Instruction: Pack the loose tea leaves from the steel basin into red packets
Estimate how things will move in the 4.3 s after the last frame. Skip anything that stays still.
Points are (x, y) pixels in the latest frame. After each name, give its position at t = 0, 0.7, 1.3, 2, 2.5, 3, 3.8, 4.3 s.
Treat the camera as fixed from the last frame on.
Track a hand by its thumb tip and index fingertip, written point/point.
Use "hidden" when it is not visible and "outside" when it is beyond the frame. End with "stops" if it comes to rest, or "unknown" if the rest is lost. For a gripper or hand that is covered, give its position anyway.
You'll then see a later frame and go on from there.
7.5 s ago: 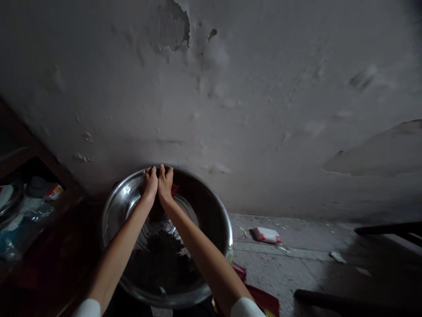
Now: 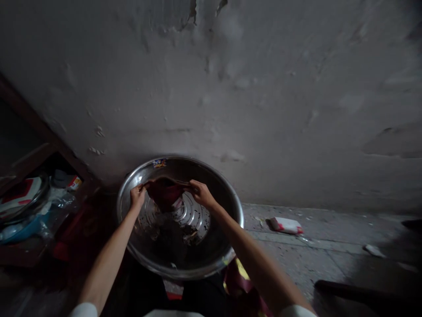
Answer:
red tea packet with gold label: (166, 194) (170, 202) (174, 232) (172, 244) stops
left hand: (148, 184)/(150, 186) (151, 191)/(153, 191) (140, 238)/(151, 233) (146, 253)/(146, 270) (156, 259)/(152, 273) (162, 262)/(164, 284) (163, 259)/(168, 282) (165, 263)/(162, 282)
right hand: (186, 185)/(191, 190) (192, 190)/(195, 194) (204, 231)/(202, 233) (202, 274)/(194, 263) (170, 277)/(164, 262) (174, 277)/(165, 265) (185, 278)/(175, 269) (189, 279)/(181, 266)

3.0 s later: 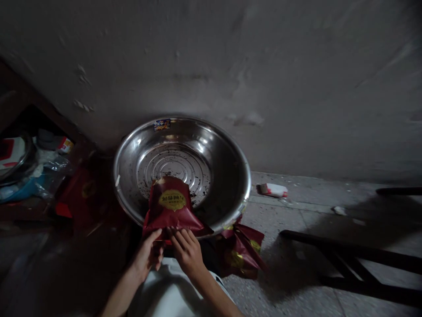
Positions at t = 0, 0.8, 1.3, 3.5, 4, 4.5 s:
right hand: (173, 240)/(164, 230) (184, 241)/(173, 233) (187, 241)/(179, 230) unknown

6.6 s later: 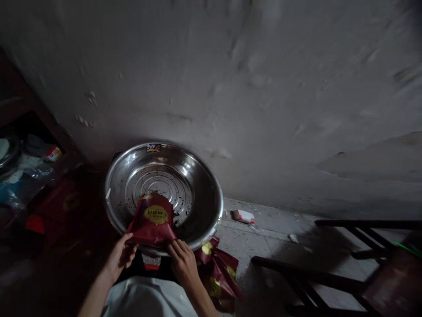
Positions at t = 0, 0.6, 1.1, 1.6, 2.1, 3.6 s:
red tea packet with gold label: (153, 221) (155, 221) (154, 220) (157, 214) (166, 198) (158, 223)
right hand: (176, 252)/(165, 246) (181, 251)/(174, 250) (179, 256)/(170, 248) (187, 239)/(178, 234) (186, 196)/(189, 199) (179, 245)/(170, 245)

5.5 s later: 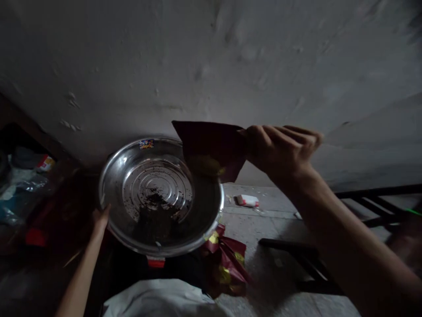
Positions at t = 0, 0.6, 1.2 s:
red tea packet with gold label: (211, 151) (238, 200) (241, 214)
right hand: (235, 127)/(253, 141) (288, 176)/(304, 198) (290, 201)/(296, 219)

